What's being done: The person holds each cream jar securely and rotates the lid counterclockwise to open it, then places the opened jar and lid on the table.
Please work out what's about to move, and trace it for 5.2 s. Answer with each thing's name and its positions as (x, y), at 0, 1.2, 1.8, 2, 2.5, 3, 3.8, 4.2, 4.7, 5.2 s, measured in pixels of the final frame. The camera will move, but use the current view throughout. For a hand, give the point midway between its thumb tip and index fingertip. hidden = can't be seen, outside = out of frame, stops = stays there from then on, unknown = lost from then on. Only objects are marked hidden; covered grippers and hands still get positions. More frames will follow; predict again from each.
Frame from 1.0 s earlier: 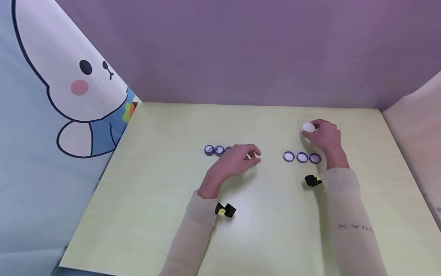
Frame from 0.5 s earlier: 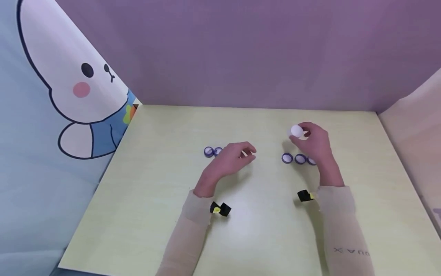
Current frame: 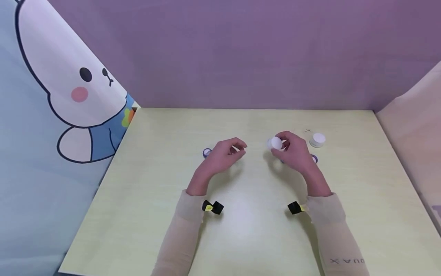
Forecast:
white cream jar body: (272, 144) (257, 151) (253, 153) (252, 154) (250, 153) (251, 153) (250, 156) (249, 155) (250, 150) (249, 150)
white jar lid: (276, 143) (263, 150) (259, 154) (258, 154) (257, 152) (257, 153) (256, 155) (255, 154) (257, 149) (255, 149)
left hand: (245, 150) (251, 148) (251, 153) (253, 155) (251, 153) (253, 154) (253, 158) (252, 156) (253, 151) (252, 151)
right hand: (274, 144) (261, 152) (258, 156) (257, 157) (258, 155) (256, 155) (255, 157) (254, 157) (255, 150) (254, 150)

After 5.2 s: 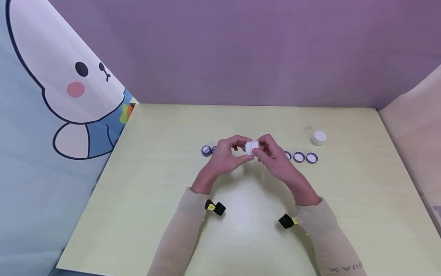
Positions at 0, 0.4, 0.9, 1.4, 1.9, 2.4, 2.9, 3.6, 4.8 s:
left hand: (252, 150) (251, 151) (252, 148) (249, 145) (246, 143) (249, 151) (250, 151) stops

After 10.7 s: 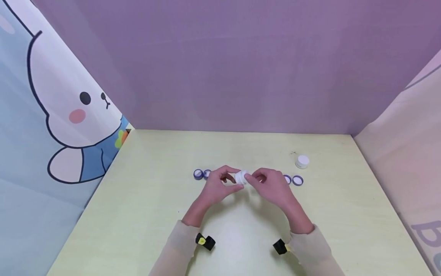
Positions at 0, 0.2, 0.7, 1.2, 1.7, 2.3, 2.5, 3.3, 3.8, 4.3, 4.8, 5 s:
white jar lid: (244, 177) (245, 177) (245, 176) (245, 176) (250, 179) (258, 181) (263, 182) (273, 188) (276, 190) stops
right hand: (246, 177) (246, 178) (244, 177) (244, 177) (249, 180) (257, 182) (261, 184) (270, 188) (273, 190) stops

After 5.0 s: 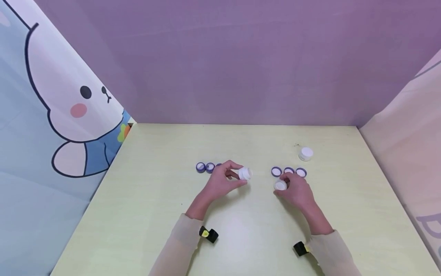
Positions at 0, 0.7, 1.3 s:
right hand: (277, 186) (279, 182) (274, 178)

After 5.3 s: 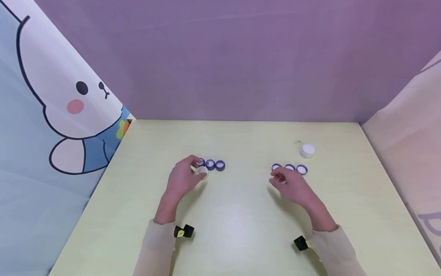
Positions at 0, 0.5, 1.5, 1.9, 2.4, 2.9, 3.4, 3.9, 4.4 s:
white cream jar with lid: (307, 150) (307, 150) (306, 146) (306, 146) (301, 145) (288, 151) (273, 161) (264, 166) (255, 168)
left hand: (202, 168) (220, 164) (257, 155) (261, 156) (258, 157) (253, 165) (246, 166) (245, 164) (242, 163)
right hand: (270, 180) (281, 170) (306, 143) (306, 145) (300, 145) (287, 150) (271, 160) (263, 165) (254, 167)

